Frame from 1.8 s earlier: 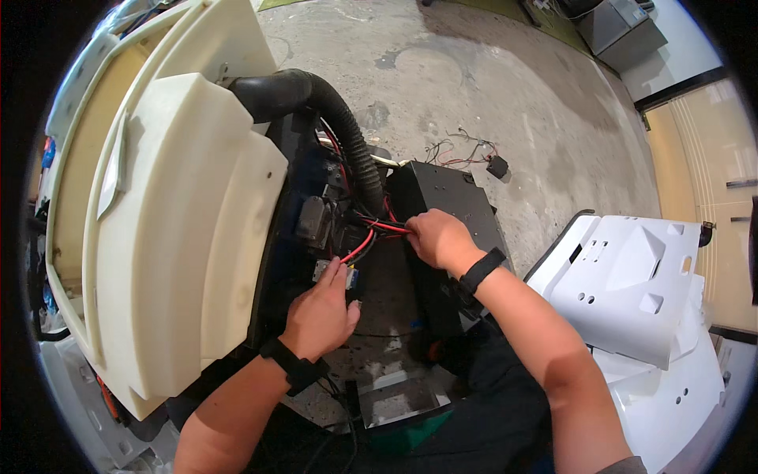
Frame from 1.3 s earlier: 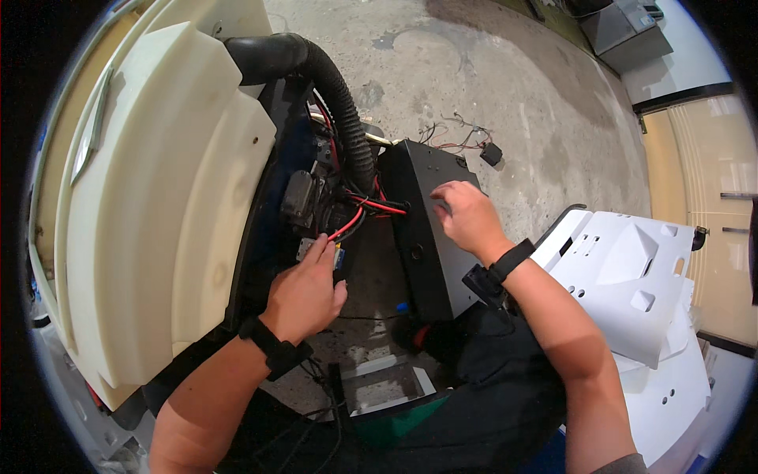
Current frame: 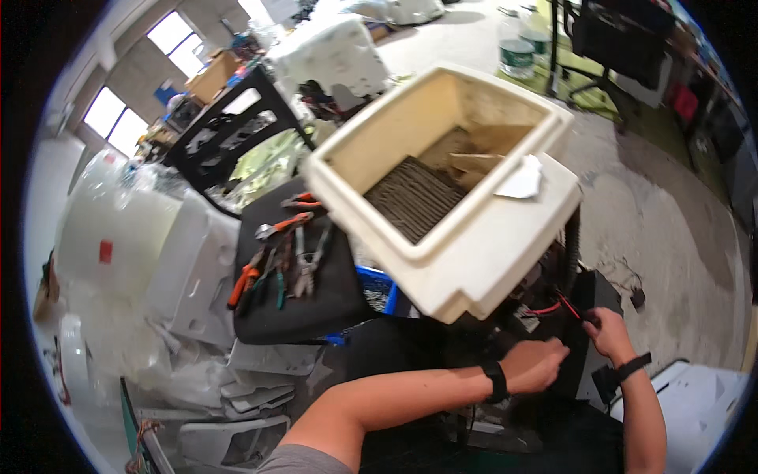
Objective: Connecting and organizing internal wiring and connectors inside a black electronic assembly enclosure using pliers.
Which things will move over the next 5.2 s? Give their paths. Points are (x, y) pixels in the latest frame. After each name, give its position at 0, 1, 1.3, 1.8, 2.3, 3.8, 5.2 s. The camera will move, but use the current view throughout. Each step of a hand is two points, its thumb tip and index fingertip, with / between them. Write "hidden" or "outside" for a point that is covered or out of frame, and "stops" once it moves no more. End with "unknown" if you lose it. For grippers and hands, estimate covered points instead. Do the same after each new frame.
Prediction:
green and grey handled cutting pliers: (308, 261) (314, 238) (310, 231) (294, 250) (272, 273) (556, 359) (554, 365)
left hand: (550, 370)/(559, 353) (330, 250)/(323, 243) (313, 250)/(314, 247) (282, 268)/(286, 256) (250, 293)/(259, 273) (530, 393)/(531, 378) (515, 322)/(513, 311)
right hand: (584, 326)/(587, 315) (550, 373)/(552, 362) (546, 375)/(548, 364) unknown

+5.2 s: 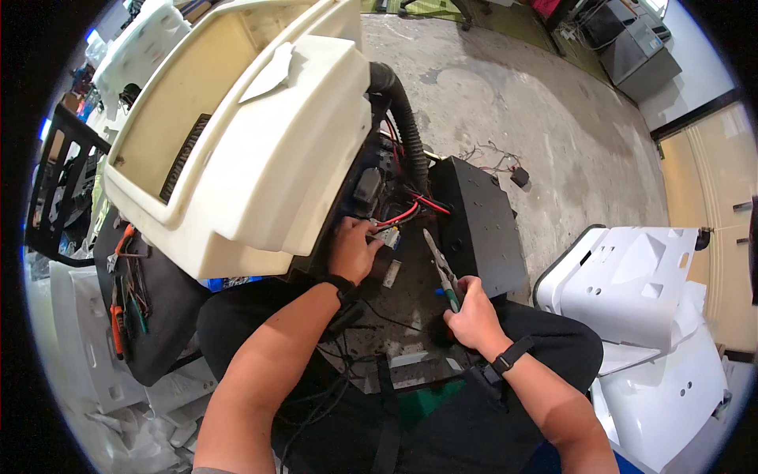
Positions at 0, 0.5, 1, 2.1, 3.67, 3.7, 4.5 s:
green and grey handled cutting pliers: (444, 273) (429, 287) (404, 263) (400, 247) (408, 245) (410, 243) (427, 243)
left hand: (379, 241)/(372, 230) (377, 227)/(369, 223) (375, 224)/(367, 223) (350, 241)/(340, 234) (419, 249)/(413, 270) (420, 248)/(415, 269) (440, 249)/(434, 269)
right hand: (447, 310)/(464, 283) (435, 320)/(447, 289) (427, 293)/(429, 254) (431, 264)/(427, 238) (437, 258)/(440, 251) (438, 257)/(441, 250) (455, 269)/(460, 234)

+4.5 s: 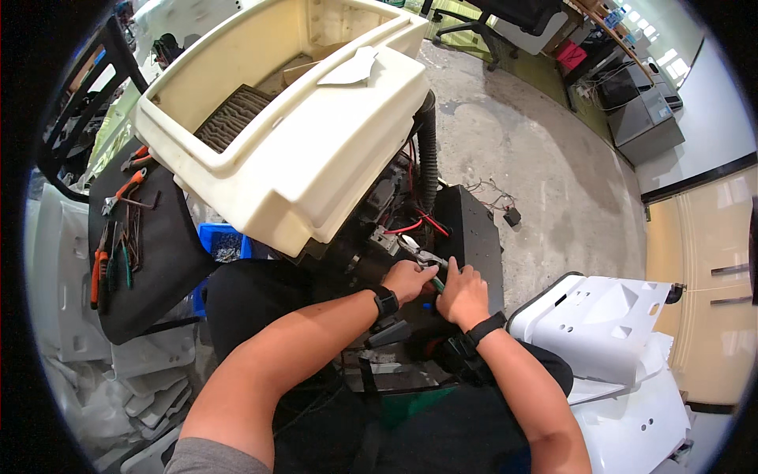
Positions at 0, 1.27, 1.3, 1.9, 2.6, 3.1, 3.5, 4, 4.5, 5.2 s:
green and grey handled cutting pliers: (426, 260) (414, 253) (415, 253) (425, 249) (409, 272) (392, 281) (401, 275) (408, 279) (405, 284) (415, 301)
left hand: (438, 267)/(427, 284) (421, 269)/(420, 274) (420, 267)/(418, 274) (424, 255)/(423, 271) (432, 290)/(419, 279) (406, 277)/(401, 272) (418, 272)/(409, 264) (424, 278)/(416, 270) (421, 285)/(414, 278) (427, 305)/(419, 296)
right hand: (447, 288)/(457, 257) (427, 276)/(437, 243) (427, 274)/(437, 245) (432, 278)/(442, 267) (412, 323)/(414, 304) (433, 277)/(457, 245) (439, 258)/(448, 236) (454, 250)/(461, 223) (469, 249)/(472, 208) (475, 253)/(474, 210)

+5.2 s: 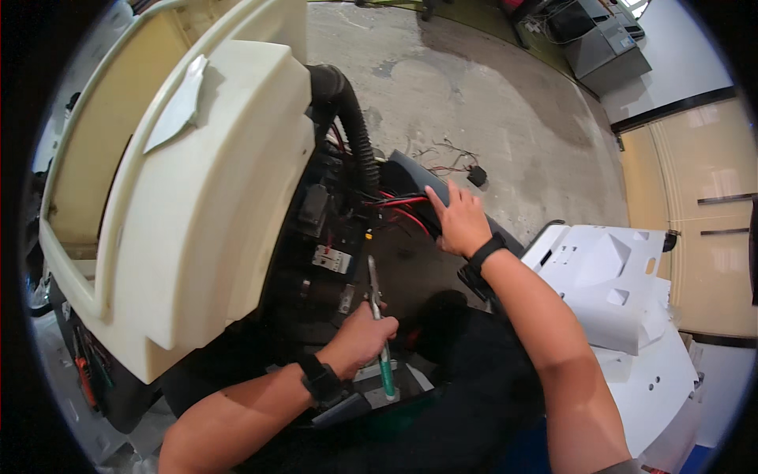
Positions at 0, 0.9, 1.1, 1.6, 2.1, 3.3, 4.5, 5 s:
green and grey handled cutting pliers: (379, 320) (355, 333) (351, 334) (340, 312) (383, 293) (420, 271) (425, 242) (422, 246)
black metal enclosure box: (441, 211) (426, 230) stops
red and black cable bundle: (391, 206) (391, 206) (391, 206) (391, 206) (391, 206) (371, 218) stops
left hand: (393, 325)/(383, 309) (368, 345)/(366, 324) (364, 346)/(364, 328) (353, 319)/(350, 314) (395, 316)/(375, 305) (353, 238)/(347, 223) (319, 215)/(305, 205) (323, 227)/(313, 215)
right hand: (439, 237)/(427, 188) (387, 253)/(394, 230) (377, 287)/(374, 283) (361, 368)/(359, 302) (393, 329)/(391, 295) (428, 317)/(421, 299) (431, 285)/(425, 265) (430, 290)/(424, 268)

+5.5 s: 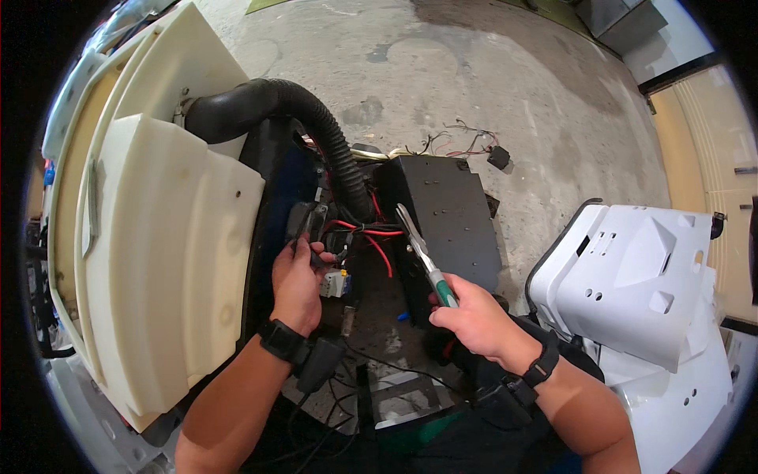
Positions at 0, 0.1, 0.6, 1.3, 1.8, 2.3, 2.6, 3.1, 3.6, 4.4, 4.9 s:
green and grey handled cutting pliers: (422, 259) (422, 259) (418, 261) (408, 270) (413, 267) (409, 274) (401, 270) (408, 254) (372, 239) (383, 232) (175, 227)
left hand: (303, 238)/(313, 233) (300, 239)/(311, 234) (295, 240)/(306, 235) (299, 242)/(304, 236) (310, 264)/(310, 243) (321, 257)/(312, 250) (327, 247)/(309, 254) (332, 257)/(317, 259) (337, 258)/(328, 261) (343, 256)/(333, 259) (359, 243)/(354, 243)

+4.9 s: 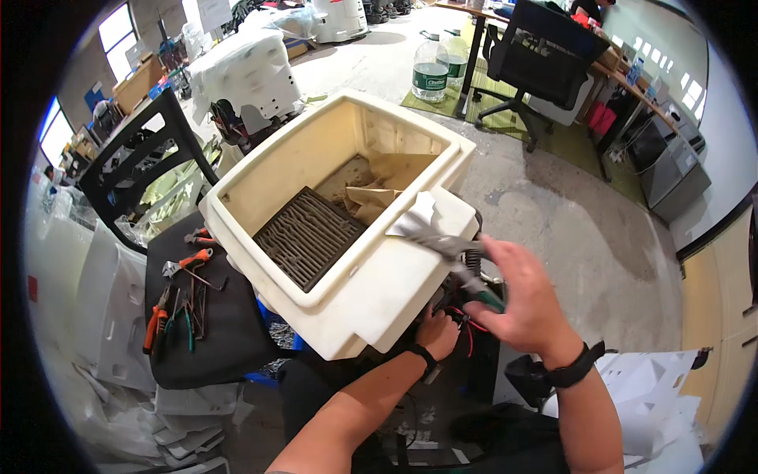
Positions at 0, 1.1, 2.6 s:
green and grey handled cutting pliers: (459, 263) (380, 255) (380, 255)
black metal enclosure box: (483, 344) (505, 337) (501, 342)
left hand: (457, 328)/(451, 327) (450, 332)/(446, 329) (440, 347)/(446, 335)
right hand: (476, 303)/(487, 243) (490, 336)/(492, 326) (486, 317)/(488, 314)

